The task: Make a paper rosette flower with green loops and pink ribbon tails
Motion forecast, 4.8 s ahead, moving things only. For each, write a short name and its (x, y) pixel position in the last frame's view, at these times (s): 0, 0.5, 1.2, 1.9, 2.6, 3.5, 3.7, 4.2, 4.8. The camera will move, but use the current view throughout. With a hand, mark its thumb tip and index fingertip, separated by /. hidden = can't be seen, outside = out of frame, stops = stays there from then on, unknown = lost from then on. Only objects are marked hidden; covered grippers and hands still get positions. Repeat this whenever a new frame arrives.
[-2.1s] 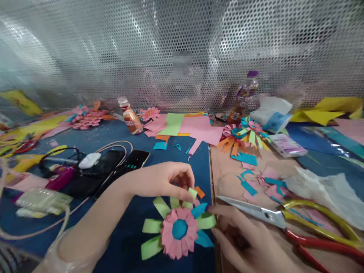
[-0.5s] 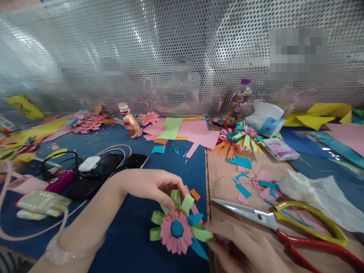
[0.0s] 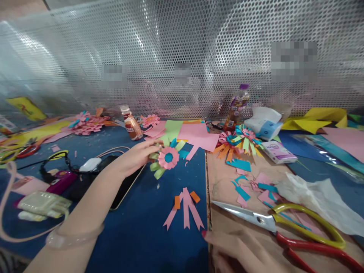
pink paper rosette with green loops: (168, 158) (172, 174) (174, 178) stops
partly cut pink paper sheet: (201, 138) (201, 138) (198, 143) (185, 144) (187, 142) (189, 140) (189, 141) (198, 143) (198, 143)
red and yellow handled scissors: (272, 224) (272, 224) (272, 224) (272, 224) (272, 224) (272, 224) (272, 224) (272, 224) (274, 213)
left hand: (165, 148)/(168, 144) (170, 159)/(173, 154) (173, 161)/(177, 161) (173, 162)/(176, 159) (173, 164)/(176, 160) (168, 162)/(167, 163) (165, 169)/(162, 168) (129, 203)/(137, 187) (137, 187)/(141, 172)

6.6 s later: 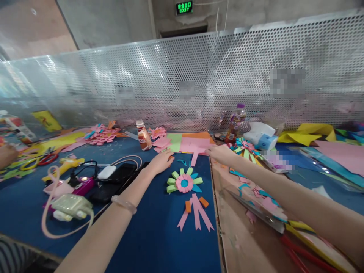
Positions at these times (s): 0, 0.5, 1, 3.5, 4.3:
partly cut pink paper sheet: (197, 146) (201, 130) (202, 141) stops
light green paper sheet: (174, 143) (158, 125) (188, 121) (163, 140) (161, 140)
red and yellow handled scissors: (278, 224) (278, 224) (278, 224) hidden (217, 183)
left hand: (174, 157)/(176, 155) (163, 148)/(161, 133) (173, 158)/(185, 144) (171, 150)/(168, 148) (166, 147)/(164, 143)
right hand: (209, 156)/(208, 153) (217, 128)/(212, 124) (202, 137)/(200, 136) unknown

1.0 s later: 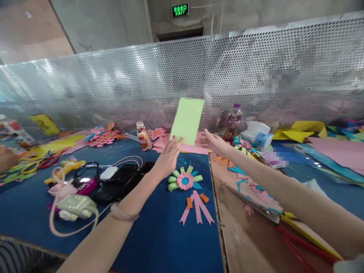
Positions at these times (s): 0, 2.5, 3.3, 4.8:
light green paper sheet: (187, 121) (163, 140) (162, 140) (146, 143)
red and yellow handled scissors: (275, 217) hidden (216, 178) (204, 170)
left hand: (173, 157)/(184, 143) (171, 149)/(169, 147) (166, 146)/(165, 143) (171, 147)/(179, 151)

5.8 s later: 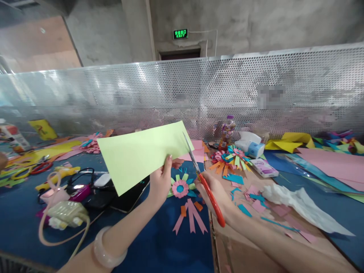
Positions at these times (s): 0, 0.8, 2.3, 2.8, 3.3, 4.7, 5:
light green paper sheet: (146, 154) (147, 155) (159, 155) (165, 150) (170, 153) (187, 152) (187, 152)
red and yellow handled scissors: (200, 175) (198, 174) (203, 172) (205, 170) (240, 178) (241, 187) (244, 187)
narrow light green paper strip: hidden hidden (199, 137) (200, 147) (191, 177) (227, 211) (230, 204)
left hand: (172, 158)/(180, 161) (171, 157)/(180, 162) (178, 159)/(184, 175) (179, 159)/(183, 172) (185, 155)/(183, 163) (226, 208)/(225, 200) (230, 202)/(226, 193)
right hand: (197, 184)/(198, 186) (193, 185)/(197, 187) (197, 176)/(204, 186) (197, 175)/(200, 184) (243, 181)/(250, 195) (242, 192)/(239, 201) (240, 207)/(245, 203)

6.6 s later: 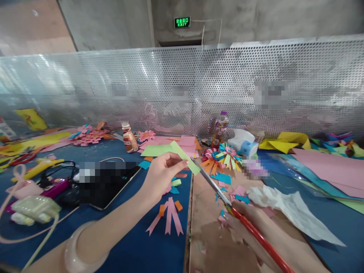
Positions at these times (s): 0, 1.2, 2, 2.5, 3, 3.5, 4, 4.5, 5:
red and yellow handled scissors: (230, 207) hidden hidden (234, 211) (235, 206) (234, 196) (233, 197) (231, 197) (229, 194)
narrow light green paper strip: (185, 158) (186, 157) (187, 158) (188, 157) (196, 156) (180, 157) (157, 151) hidden hidden
left hand: (190, 161)/(184, 162) (190, 162)/(184, 161) (190, 162)/(186, 160) (192, 162)/(187, 160) (198, 160)/(195, 159) (182, 159)/(181, 160) (157, 152)/(158, 147) (98, 133)/(95, 131) (102, 125)/(98, 124)

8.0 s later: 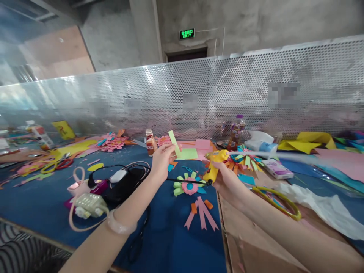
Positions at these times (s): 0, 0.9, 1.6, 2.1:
narrow light green paper strip: (175, 143) (173, 154) stops
yellow hot glue gun: (216, 161) (224, 169) (223, 176) (222, 178)
left hand: (177, 145)/(176, 145) (182, 156)/(180, 157) stops
right hand: (210, 163)/(205, 161) (209, 175)/(208, 179) (210, 180)/(215, 192) (209, 183)/(216, 192)

